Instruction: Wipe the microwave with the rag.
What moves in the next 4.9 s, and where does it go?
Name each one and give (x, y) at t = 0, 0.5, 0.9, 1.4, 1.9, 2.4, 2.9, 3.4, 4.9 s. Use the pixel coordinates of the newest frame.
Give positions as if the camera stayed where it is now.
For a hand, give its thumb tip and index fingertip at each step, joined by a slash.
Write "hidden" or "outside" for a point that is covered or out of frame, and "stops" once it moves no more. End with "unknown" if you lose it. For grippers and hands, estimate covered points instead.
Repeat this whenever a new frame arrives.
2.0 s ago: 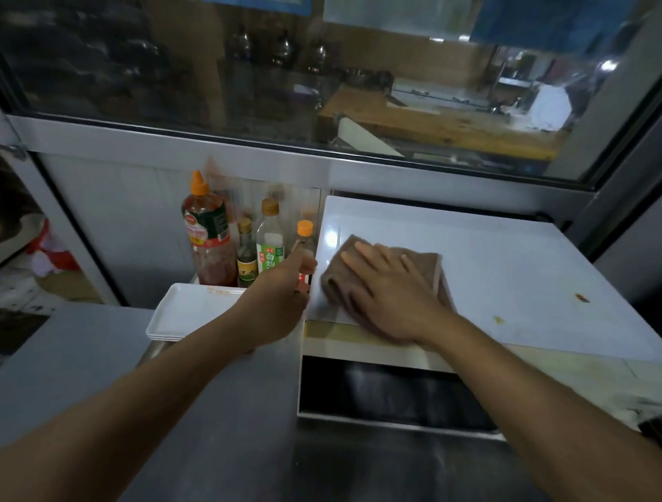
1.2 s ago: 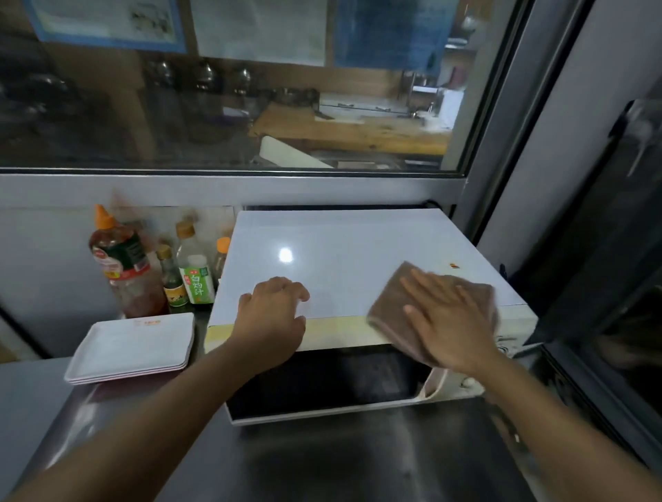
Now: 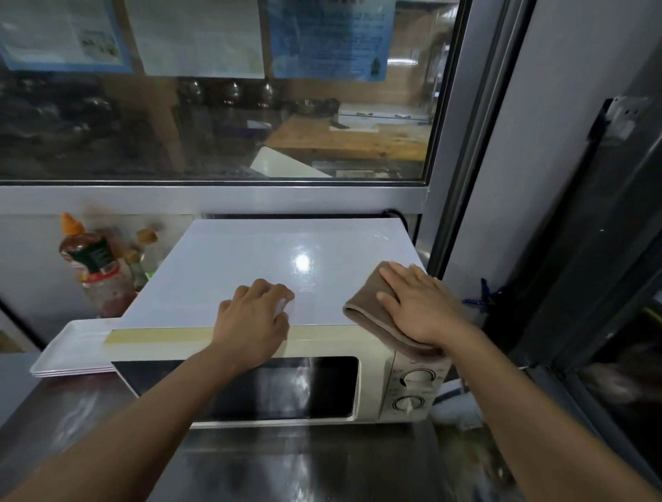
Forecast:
brown cleaning rag: (391, 311) (340, 322) (362, 323) (361, 304) (407, 302) (406, 287) (389, 259) (383, 234) (335, 239)
left hand: (282, 307)/(290, 289) (278, 300)/(286, 288) (335, 296)/(319, 289) (337, 272)/(323, 253) (382, 284)/(364, 290) (381, 261)/(377, 255) (324, 240)/(327, 227) (326, 240)/(328, 227) (259, 244)/(273, 231)
right hand: (374, 289)/(379, 262) (350, 299)/(365, 260) (391, 322)/(430, 319) (414, 292)/(437, 269) (449, 285)/(451, 284) (431, 251)/(440, 257) (397, 244)/(403, 236) (393, 225)/(395, 215) (340, 230)/(327, 224)

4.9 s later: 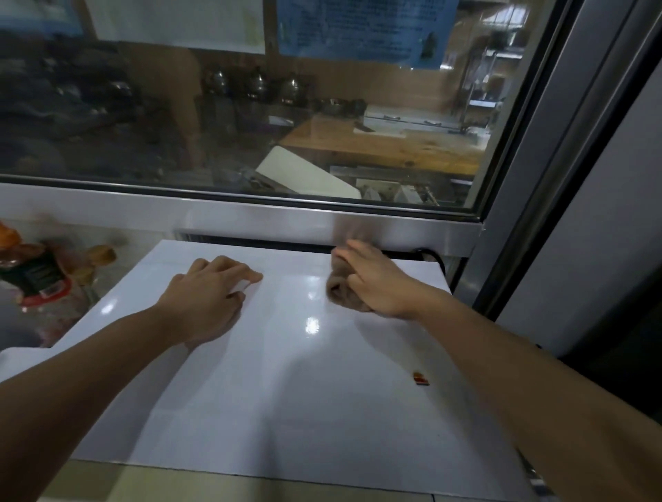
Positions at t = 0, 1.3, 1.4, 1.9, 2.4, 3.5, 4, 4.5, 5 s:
brown cleaning rag: (344, 287) (294, 266) (241, 262) (145, 259) (127, 298) (204, 291) (253, 313) (317, 364) (401, 388)
left hand: (238, 286)/(260, 267) (111, 325)/(122, 296) (108, 325)/(117, 293) (96, 329)/(87, 280) (48, 363)/(39, 326) (71, 351)/(94, 329) (125, 377)/(147, 340) (219, 388)/(231, 359) (272, 404)/(295, 377)
right hand: (352, 277)/(336, 262) (290, 272)/(281, 248) (244, 270)/(235, 243) (148, 257)/(130, 252) (105, 279)/(96, 277) (219, 297)/(185, 276) (269, 328)/(233, 302) (332, 366)/(304, 334) (423, 413)/(389, 363)

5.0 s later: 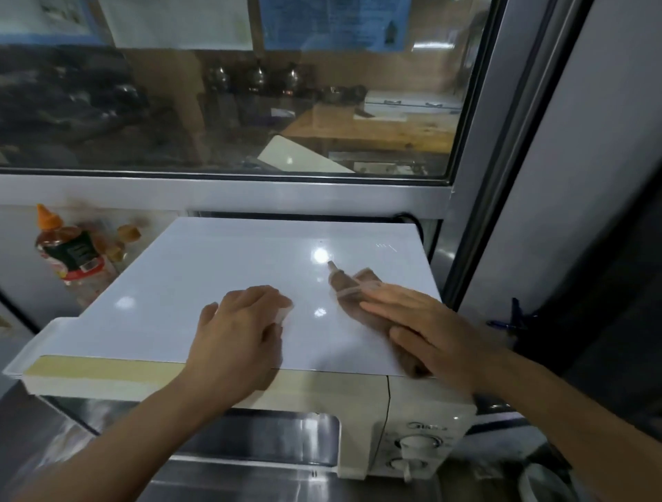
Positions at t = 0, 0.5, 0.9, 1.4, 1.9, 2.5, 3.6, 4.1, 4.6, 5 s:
brown cleaning rag: (368, 308) (416, 285) (414, 300) (307, 311) (278, 303) (227, 290) (49, 345) (130, 352) (106, 349) (301, 362)
left hand: (270, 323)/(287, 306) (280, 329)/(297, 303) (244, 336)/(260, 309) (194, 336)/(206, 311) (99, 337)/(120, 312) (60, 349)/(76, 318) outside outside/(10, 336) (20, 381)/(37, 336) (109, 371)/(130, 347)
right hand: (385, 325)/(360, 291) (418, 300)/(415, 266) (414, 305)/(410, 272) (249, 352)/(262, 322) (257, 315)/(266, 281) (196, 305)/(214, 272) (33, 351)/(56, 354) (115, 387)/(135, 333) (95, 388)/(110, 331) (285, 392)/(313, 342)

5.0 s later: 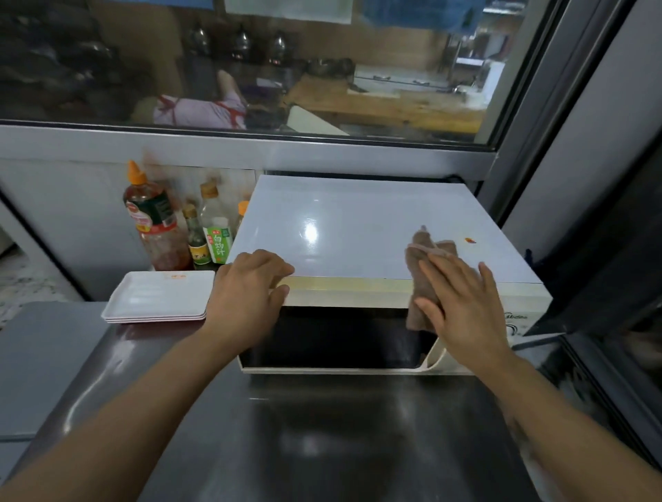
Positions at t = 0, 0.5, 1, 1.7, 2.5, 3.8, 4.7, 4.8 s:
brown cleaning rag: (425, 275) (381, 270) (524, 282) (526, 290) (519, 321) (488, 369) (448, 377) (458, 376)
left hand: (282, 285)/(290, 269) (324, 285)/(332, 266) (401, 287)/(412, 272) (428, 289)/(408, 279) (440, 287)/(427, 267) (442, 288)/(432, 264) stops
right hand: (421, 294)/(427, 263) (381, 300)/(389, 265) (518, 298)/(527, 274) (532, 293)/(542, 266) (537, 307)/(520, 299) (501, 349)/(489, 347) (457, 376)/(470, 371) (468, 376)/(482, 372)

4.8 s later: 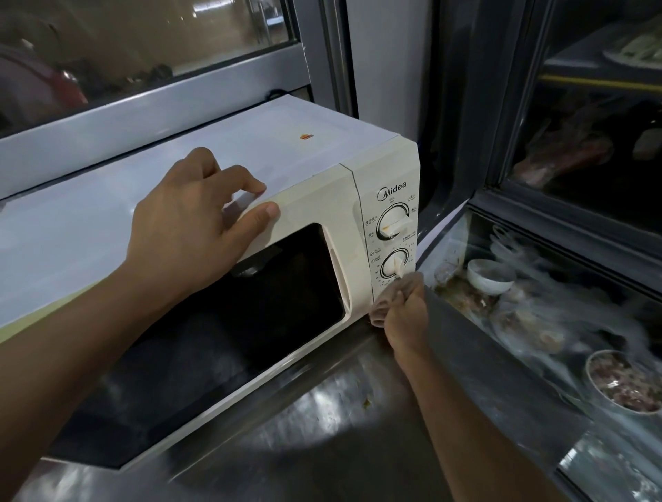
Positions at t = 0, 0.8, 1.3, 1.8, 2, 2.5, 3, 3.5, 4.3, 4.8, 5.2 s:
brown cleaning rag: (393, 297) (334, 204) (358, 276) (363, 278) (365, 306) (369, 303) (369, 280) (372, 210) (413, 178) (401, 217) (394, 221)
right hand: (401, 290)/(414, 279) (329, 207)/(341, 179) (339, 284)/(356, 258) (337, 290)/(361, 268) (345, 311)/(366, 291) (364, 298)/(368, 276) (373, 281)/(370, 252) (363, 226)/(371, 201) (406, 188)/(409, 169) (393, 212)/(407, 200) (390, 217)/(407, 202)

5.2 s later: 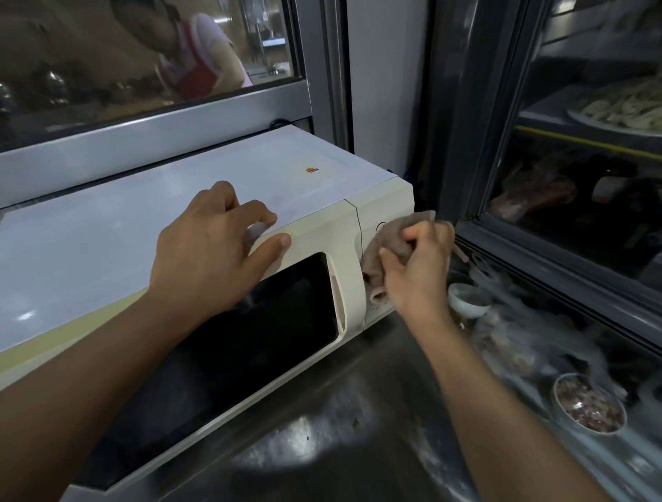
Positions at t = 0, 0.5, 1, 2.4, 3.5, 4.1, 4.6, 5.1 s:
brown cleaning rag: (389, 250) (407, 224) (405, 278) (411, 277) (372, 311) (370, 321) (376, 316) (360, 340)
right hand: (386, 247)/(402, 235) (408, 206)/(421, 198) (409, 267)/(418, 268) (411, 268)/(422, 266) (377, 305)/(371, 292) (369, 323)/(373, 308) (375, 313)/(388, 299) (363, 333)/(373, 324)

